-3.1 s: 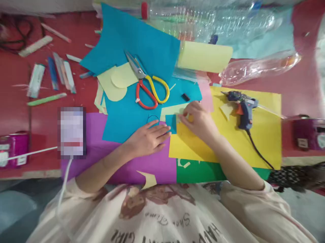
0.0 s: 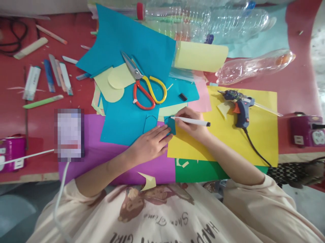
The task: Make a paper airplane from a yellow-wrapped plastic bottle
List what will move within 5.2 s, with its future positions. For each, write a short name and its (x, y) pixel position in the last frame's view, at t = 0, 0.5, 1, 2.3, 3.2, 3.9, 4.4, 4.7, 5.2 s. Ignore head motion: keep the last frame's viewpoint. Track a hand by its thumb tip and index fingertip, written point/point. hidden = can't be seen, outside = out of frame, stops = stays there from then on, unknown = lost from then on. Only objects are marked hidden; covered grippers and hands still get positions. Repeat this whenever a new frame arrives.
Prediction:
white marker pen: (190, 121) (192, 121) (194, 121) (198, 119) (202, 124) stops
small blue paper piece with drawn arc: (150, 123) (150, 123) (150, 123) (150, 123) (149, 124) (151, 122) (157, 126) (156, 127) (156, 120)
left hand: (166, 145)/(172, 136) (167, 145)/(172, 136) (166, 144)/(172, 137) (167, 144)/(172, 136) (151, 132)/(153, 114) (142, 113)/(142, 124) (151, 127)/(158, 120) (158, 128)/(159, 122) (153, 118)/(144, 119)
right hand: (174, 119)/(177, 120) (176, 120)/(179, 120) (178, 119)/(180, 121) (181, 118)/(184, 119) (204, 119)/(193, 115) (158, 126)/(160, 125) (160, 127)/(161, 126) (159, 129)/(158, 129) (162, 121)/(166, 122)

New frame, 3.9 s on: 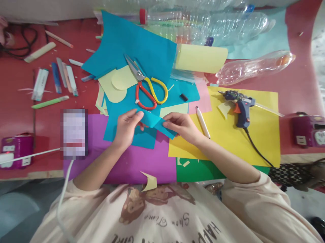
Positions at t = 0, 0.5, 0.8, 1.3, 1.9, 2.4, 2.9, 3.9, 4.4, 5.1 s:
white marker pen: (203, 122) (203, 122) (203, 122) (203, 122) (203, 122) (203, 122) (203, 122) (203, 122) (203, 122) (194, 117)
small blue paper piece with drawn arc: (153, 121) (158, 125) (157, 126) (157, 120) (158, 119) (162, 121) (165, 123) (169, 127) stops
left hand: (144, 112)/(144, 124) (153, 126)/(160, 120) (160, 128)/(161, 122) (154, 117)/(146, 118) (154, 116)/(147, 119) (156, 125)/(149, 129) (164, 130)/(155, 140) (166, 143)/(169, 136) stops
right hand: (160, 125)/(162, 125) (162, 126)/(163, 125) (161, 128)/(160, 128) (164, 121)/(167, 121) (166, 117)/(168, 121) (169, 114)/(171, 119) (169, 112)/(169, 116) (167, 119)/(164, 123) (196, 117)/(200, 100) (187, 106)/(176, 117)

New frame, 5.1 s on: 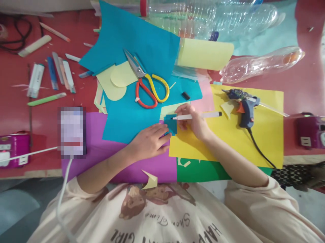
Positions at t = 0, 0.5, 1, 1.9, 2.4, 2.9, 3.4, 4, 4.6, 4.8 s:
white marker pen: (197, 116) (191, 123) (186, 124) (185, 125) (188, 124) (187, 124) (190, 122) (197, 121) stops
right hand: (189, 105)/(177, 116) (171, 119)/(174, 123) (170, 122)/(171, 123) (169, 123)/(169, 125) (171, 121)/(172, 123) (170, 122)/(171, 122) (175, 119)/(177, 122) (181, 119)/(183, 122) stops

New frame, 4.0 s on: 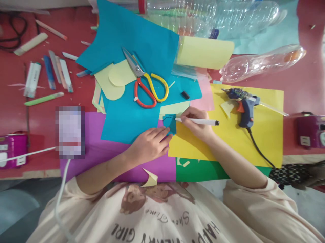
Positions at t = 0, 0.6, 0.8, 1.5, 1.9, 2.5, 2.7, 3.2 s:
white marker pen: (197, 122) (194, 122) (196, 122) (194, 131) stops
small blue paper piece with drawn arc: (169, 125) (169, 125) (169, 125) (169, 125) (169, 125) (163, 123) (157, 116) (146, 109)
small blue paper rectangle: hidden hidden hidden (172, 116) (169, 120) (164, 129) (160, 129) (160, 129)
left hand: (168, 144)/(171, 137) (168, 146)/(170, 137) (169, 146)/(170, 137) (166, 146)/(169, 139) (167, 144)/(168, 137) (163, 125)/(158, 119) (155, 119)/(145, 127) (146, 112)/(137, 115)
right hand: (181, 119)/(183, 122) (179, 119)/(181, 123) (180, 120)/(183, 124) (199, 114)/(186, 112) (173, 115)/(172, 115) (168, 117)/(174, 114) (159, 109)/(160, 101) (140, 93)/(143, 83)

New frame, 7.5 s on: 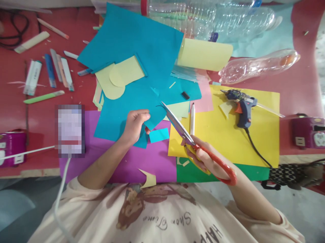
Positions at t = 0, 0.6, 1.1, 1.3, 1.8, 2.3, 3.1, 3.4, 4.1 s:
small blue paper piece with drawn arc: (155, 116) (155, 113) (152, 116) (153, 116) (153, 116) (153, 114) (150, 110) (149, 108) (145, 104)
left hand: (150, 117)/(142, 126) (151, 110)/(144, 123) (159, 118)/(157, 130) (159, 119)/(157, 131) (159, 119)/(156, 131) (155, 115)/(152, 128) (153, 112)/(147, 123) (151, 110)/(146, 123) (146, 103)/(137, 119)
right hand: (195, 150)/(180, 149) (193, 150)/(180, 149) (195, 151)/(179, 157) (195, 149)/(176, 152) (194, 148)/(176, 150) (195, 149)/(177, 151) stops

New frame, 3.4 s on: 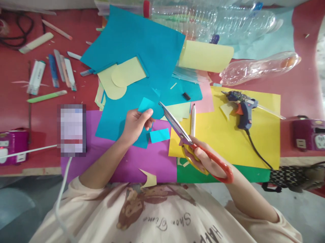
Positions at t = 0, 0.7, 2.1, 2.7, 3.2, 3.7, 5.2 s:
scissors with red and yellow handles: (191, 144) (189, 144) (192, 127) (196, 110) (191, 126) (188, 139) (188, 137)
small blue paper piece with drawn arc: (151, 108) (147, 104) (138, 104) stops
small blue paper rectangle: (160, 136) (160, 136) (168, 131) (174, 122) (158, 114) stops
left hand: (153, 111)/(147, 123) (147, 104)/(138, 119) (167, 136)/(169, 140) (170, 124)/(166, 120) (166, 114)/(158, 126) (166, 114)/(158, 127) (163, 117)/(155, 125)
right hand: (193, 149)/(178, 149) (190, 149)/(179, 149) (185, 132)/(178, 130) (176, 118)/(182, 107) (194, 125)/(185, 134) (190, 144)/(186, 152) (187, 140)/(187, 148)

